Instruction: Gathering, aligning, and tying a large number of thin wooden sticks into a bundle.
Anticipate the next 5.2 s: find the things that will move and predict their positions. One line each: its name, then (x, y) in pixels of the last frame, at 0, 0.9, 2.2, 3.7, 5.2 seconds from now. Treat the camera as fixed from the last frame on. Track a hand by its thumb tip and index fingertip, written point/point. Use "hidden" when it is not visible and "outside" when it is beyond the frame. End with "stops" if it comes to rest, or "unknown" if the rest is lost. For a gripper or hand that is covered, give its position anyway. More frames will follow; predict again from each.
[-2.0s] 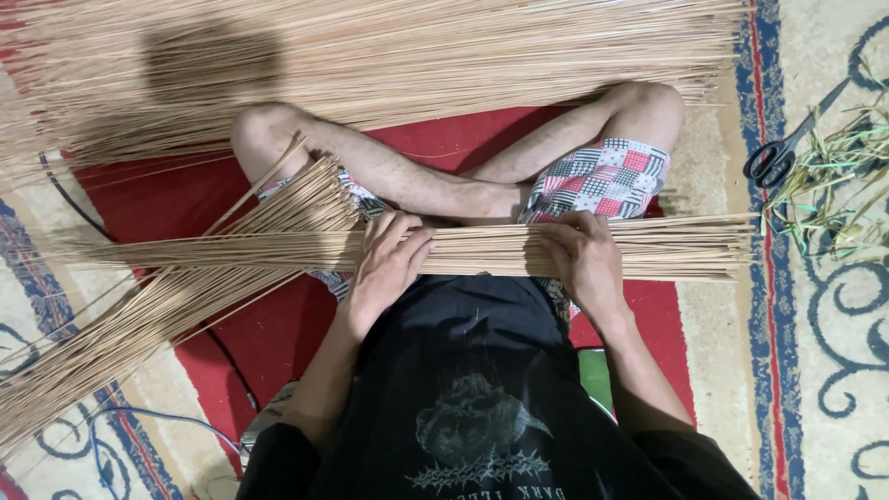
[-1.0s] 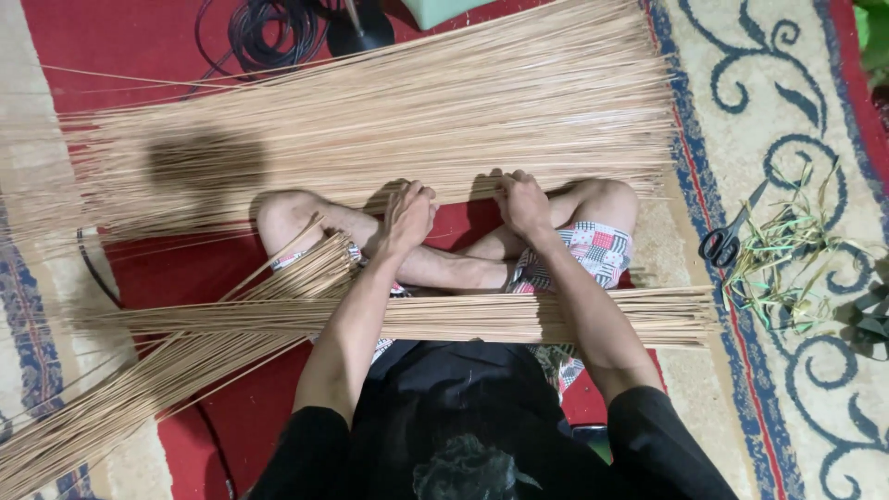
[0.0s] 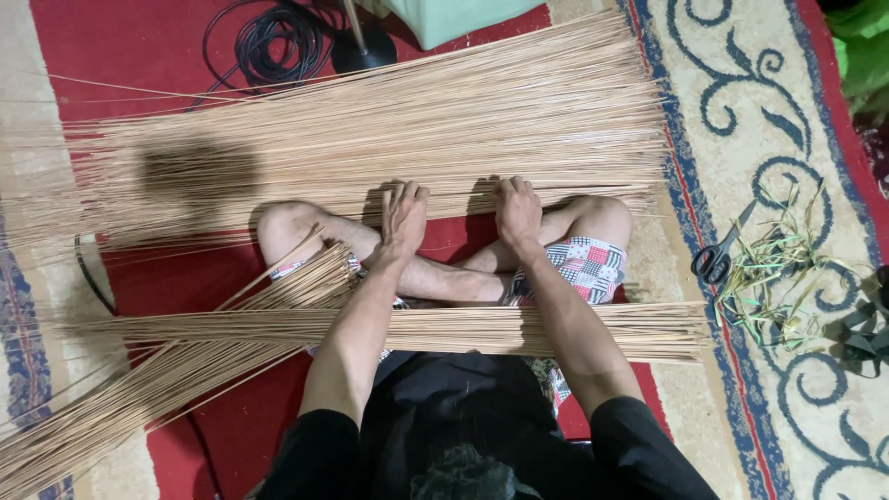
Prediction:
single thin wooden stick: (451, 193) (447, 293) hidden hidden hidden
left hand: (417, 206)/(426, 197) (418, 296)/(421, 290) (432, 207)/(430, 193) (434, 193)/(435, 192) (421, 298)/(418, 288)
right hand: (493, 197)/(496, 193) (538, 299)/(538, 292) (508, 202)/(502, 194) (511, 190)/(515, 188) (525, 292)/(527, 282)

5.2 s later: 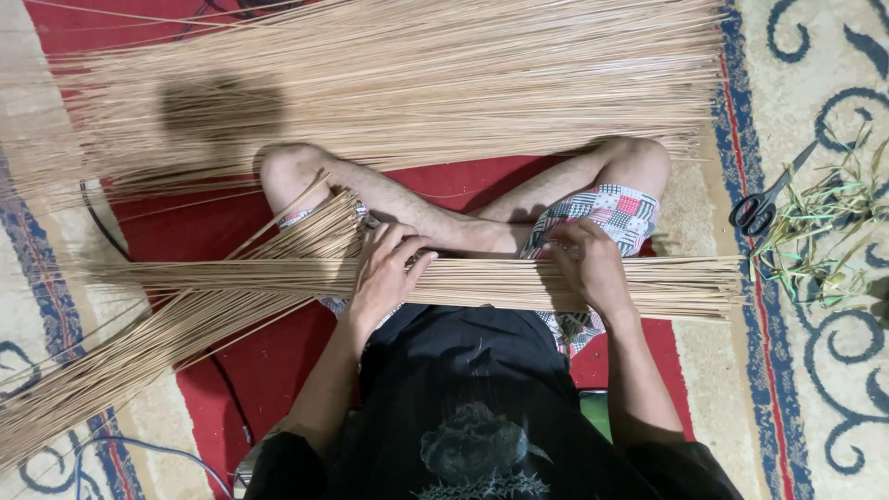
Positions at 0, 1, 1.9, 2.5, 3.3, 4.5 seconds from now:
single thin wooden stick: hidden hidden (473, 140) (461, 259) hidden hidden
left hand: (432, 256)/(429, 246) (416, 119)/(416, 109) (412, 152)/(419, 145) (404, 268)/(410, 262) (438, 222)/(437, 213) (434, 160)/(439, 158)
right hand: (545, 250)/(547, 240) (545, 123)/(545, 120) (573, 145)/(574, 142) (558, 267)/(555, 262) (535, 204)/(537, 196) (518, 149)/(514, 145)

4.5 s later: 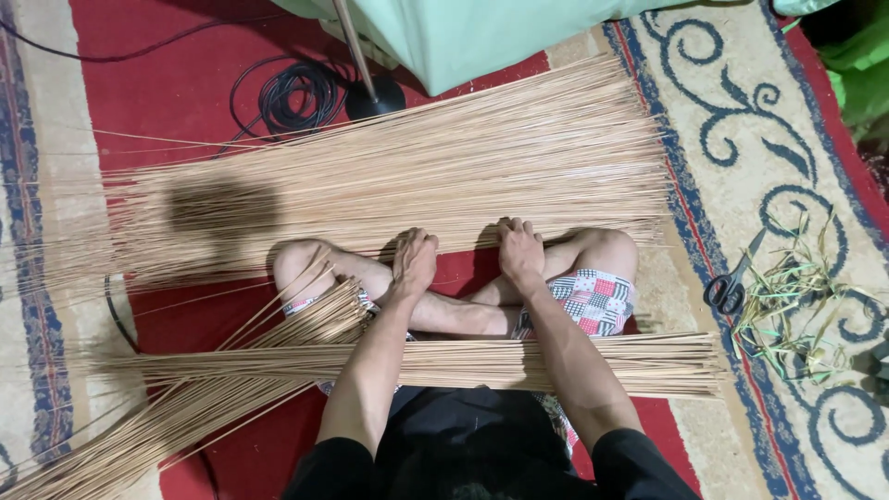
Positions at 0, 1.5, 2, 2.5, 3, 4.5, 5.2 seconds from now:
single thin wooden stick: hidden (456, 217) (452, 292) hidden hidden hidden hidden
left hand: (429, 252)/(433, 250) (418, 227)/(424, 214) (435, 302)/(439, 291) (429, 351)/(428, 348) (431, 347)/(428, 343) (435, 249)/(433, 245) (424, 231)/(427, 224)
right hand: (502, 242)/(499, 239) (528, 222)/(530, 222) (538, 295)/(533, 294) (525, 353)/(523, 347) (515, 352)/(520, 341) (505, 240)/(507, 239) (512, 228)/(515, 226)

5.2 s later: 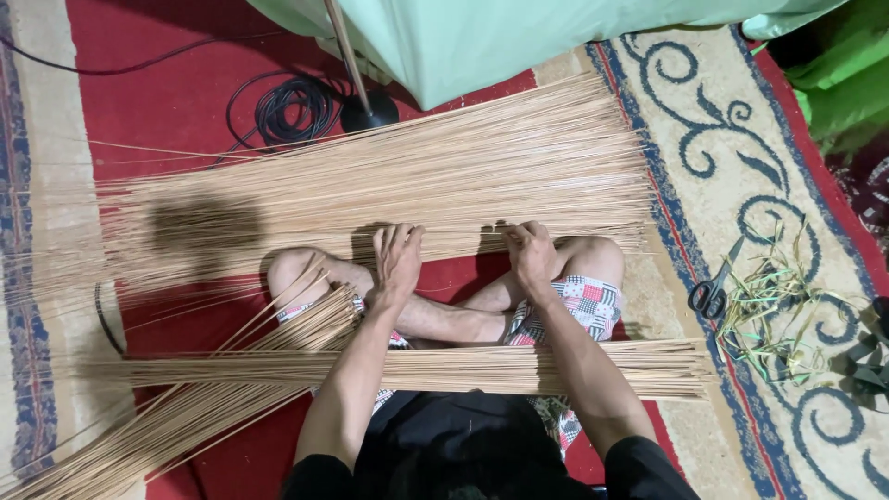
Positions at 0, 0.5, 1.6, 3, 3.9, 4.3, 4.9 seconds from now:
single thin wooden stick: (451, 229) (447, 284) hidden hidden hidden hidden hidden
left hand: (419, 239)/(423, 232) (406, 292)/(416, 287) (427, 313)/(428, 304) (419, 254)/(422, 254) (432, 252)/(433, 246) (441, 243)/(444, 243) (450, 225)/(449, 223)
right hand: (504, 236)/(507, 234) (525, 284)/(525, 279) (513, 315)/(515, 304) (495, 245)/(492, 245) (495, 243)/(497, 241) (508, 243)/(506, 240) (516, 225)/(519, 223)

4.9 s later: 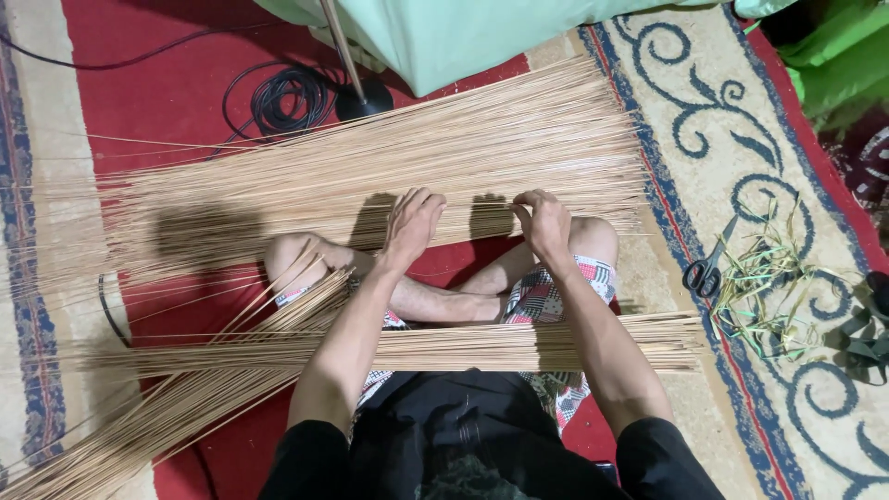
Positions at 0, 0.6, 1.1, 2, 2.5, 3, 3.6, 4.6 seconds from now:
single thin wooden stick: (458, 204) (443, 305) hidden hidden hidden hidden hidden hidden
single thin wooden stick: hidden hidden hidden hidden hidden (445, 211) (441, 293) hidden
left hand: (446, 207)/(445, 206) (408, 312)/(412, 309) (411, 335)/(409, 326) (427, 246)/(427, 244) (418, 244)/(424, 239) (423, 213)/(425, 210) (416, 300)/(423, 294) (424, 371)/(433, 322)
right hand: (512, 207)/(515, 205) (537, 303)/(534, 301) (531, 337)/(530, 326) (499, 228)/(499, 230) (499, 225)/(494, 221) (505, 215)/(504, 211) (527, 294)/(525, 289) (516, 374)/(507, 319)

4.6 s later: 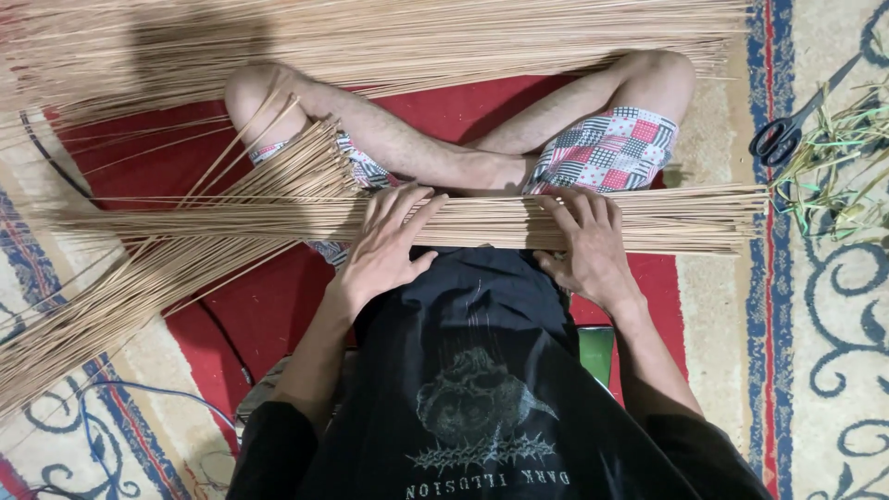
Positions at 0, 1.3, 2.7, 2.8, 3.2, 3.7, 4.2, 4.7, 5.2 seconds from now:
bundle of thin wooden sticks: (451, 221) (346, 223) (122, 291) (117, 294) (131, 278) (122, 276) (136, 246) (129, 165) outside
left hand: (431, 255)/(444, 200) (348, 241)/(343, 213) (222, 276)/(153, 224) (242, 292)/(148, 218) (243, 256)/(171, 196) (181, 234)/(182, 231) (275, 200)/(279, 198) (357, 109)/(356, 75) (447, 1)/(433, 19)
right hand: (538, 261)/(536, 199) (559, 192)/(553, 186) (261, 238)/(228, 182) (235, 256)/(222, 189) (282, 257)/(188, 185) (234, 191)/(228, 192) (370, 143)/(350, 122) (406, 120)/(403, 99) (373, 54)/(390, 40)

